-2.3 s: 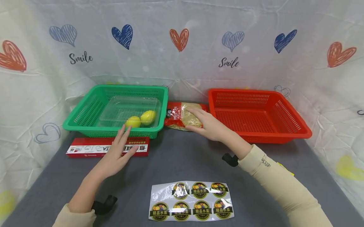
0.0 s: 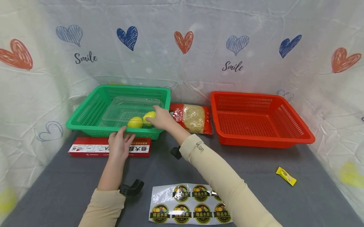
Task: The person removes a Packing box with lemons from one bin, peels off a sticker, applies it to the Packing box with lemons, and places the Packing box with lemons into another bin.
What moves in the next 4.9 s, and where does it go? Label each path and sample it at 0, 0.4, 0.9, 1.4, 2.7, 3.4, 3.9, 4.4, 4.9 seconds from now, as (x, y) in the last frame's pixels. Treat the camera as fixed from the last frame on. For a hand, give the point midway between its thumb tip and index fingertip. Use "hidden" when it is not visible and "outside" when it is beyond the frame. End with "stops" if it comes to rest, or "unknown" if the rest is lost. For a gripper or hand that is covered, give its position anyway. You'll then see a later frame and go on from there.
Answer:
clear plastic box with lemons: (132, 112) (132, 112) (129, 112) (129, 112) (124, 111) (121, 105) (130, 104) (141, 104) (157, 112)
right hand: (148, 112) (146, 112) (144, 111) (148, 109) (142, 109) (143, 102) (154, 100) (168, 100) (185, 107)

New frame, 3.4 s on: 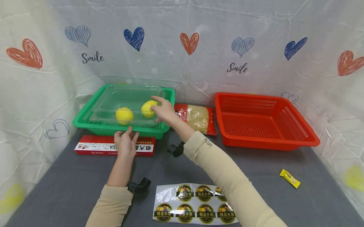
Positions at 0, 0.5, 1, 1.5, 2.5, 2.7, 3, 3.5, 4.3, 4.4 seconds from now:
clear plastic box with lemons: (127, 105) (137, 103) (148, 104) (164, 111) (190, 132) (192, 136) (194, 143) (195, 154) (193, 161) (193, 160)
right hand: (149, 102) (159, 100) (173, 101) (190, 107) (220, 132) (222, 136) (225, 144) (226, 154) (222, 161) (222, 160)

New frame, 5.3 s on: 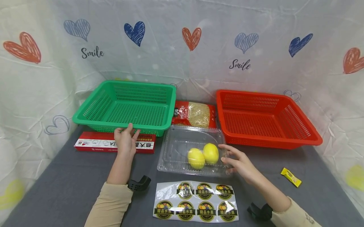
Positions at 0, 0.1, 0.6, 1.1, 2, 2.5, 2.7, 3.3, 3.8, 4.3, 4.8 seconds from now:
left hand: (126, 125) (126, 125) (127, 124) (129, 124) (143, 148) (151, 168) (155, 173) (165, 185) (171, 192) stops
right hand: (219, 153) (219, 152) (219, 151) (222, 153) (229, 166) (213, 182) (205, 186) (189, 189) (185, 189) stops

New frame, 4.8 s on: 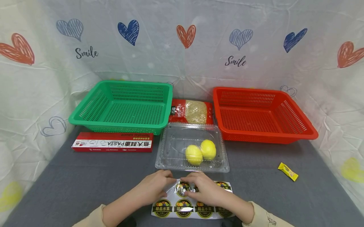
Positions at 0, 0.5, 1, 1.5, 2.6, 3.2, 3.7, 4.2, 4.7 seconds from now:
round black and gold sticker: (183, 189) (182, 188) (183, 189) (183, 189) (184, 189) (184, 189) (183, 190) (191, 186) (196, 185)
left hand: (170, 191) (170, 190) (172, 188) (171, 185) (173, 181) (172, 181) (169, 182) (170, 179) (174, 185)
right hand: (181, 187) (180, 187) (181, 187) (182, 186) (181, 185) (181, 186) (186, 185) (192, 183) (194, 179)

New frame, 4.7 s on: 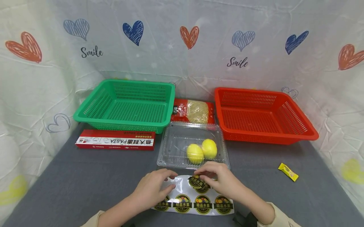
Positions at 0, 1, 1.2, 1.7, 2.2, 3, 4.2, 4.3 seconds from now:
round black and gold sticker: (197, 182) (196, 170) (194, 164) (194, 157) (194, 147) (193, 139) stops
left hand: (175, 182) (187, 169) (185, 164) (185, 157) (185, 150) (185, 139) stops
right hand: (195, 176) (197, 166) (198, 163) (200, 161) (200, 150) (199, 140) stops

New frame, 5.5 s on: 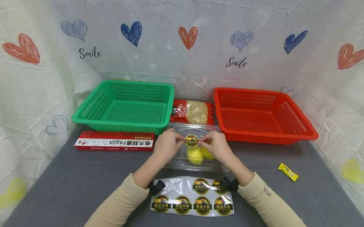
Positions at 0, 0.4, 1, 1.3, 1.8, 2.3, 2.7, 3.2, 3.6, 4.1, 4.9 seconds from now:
clear plastic box with lemons: (193, 147) (193, 147) (193, 147) (193, 147) (193, 147) (193, 147) (193, 147) (193, 147) (193, 149) (192, 154) (196, 158)
round black and gold sticker: (191, 141) (191, 140) (192, 140) (192, 140) (192, 140) (192, 139) (192, 140) (191, 139) (192, 141) (191, 145) (194, 148)
left hand: (183, 141) (181, 143) (176, 141) (169, 138) (167, 136) (168, 137) (167, 136) (167, 136) (166, 137) (165, 142) (166, 143)
right hand: (197, 143) (198, 143) (207, 142) (211, 141) (224, 138) (235, 137) (244, 138) (255, 139) (262, 140) (265, 140) (268, 138)

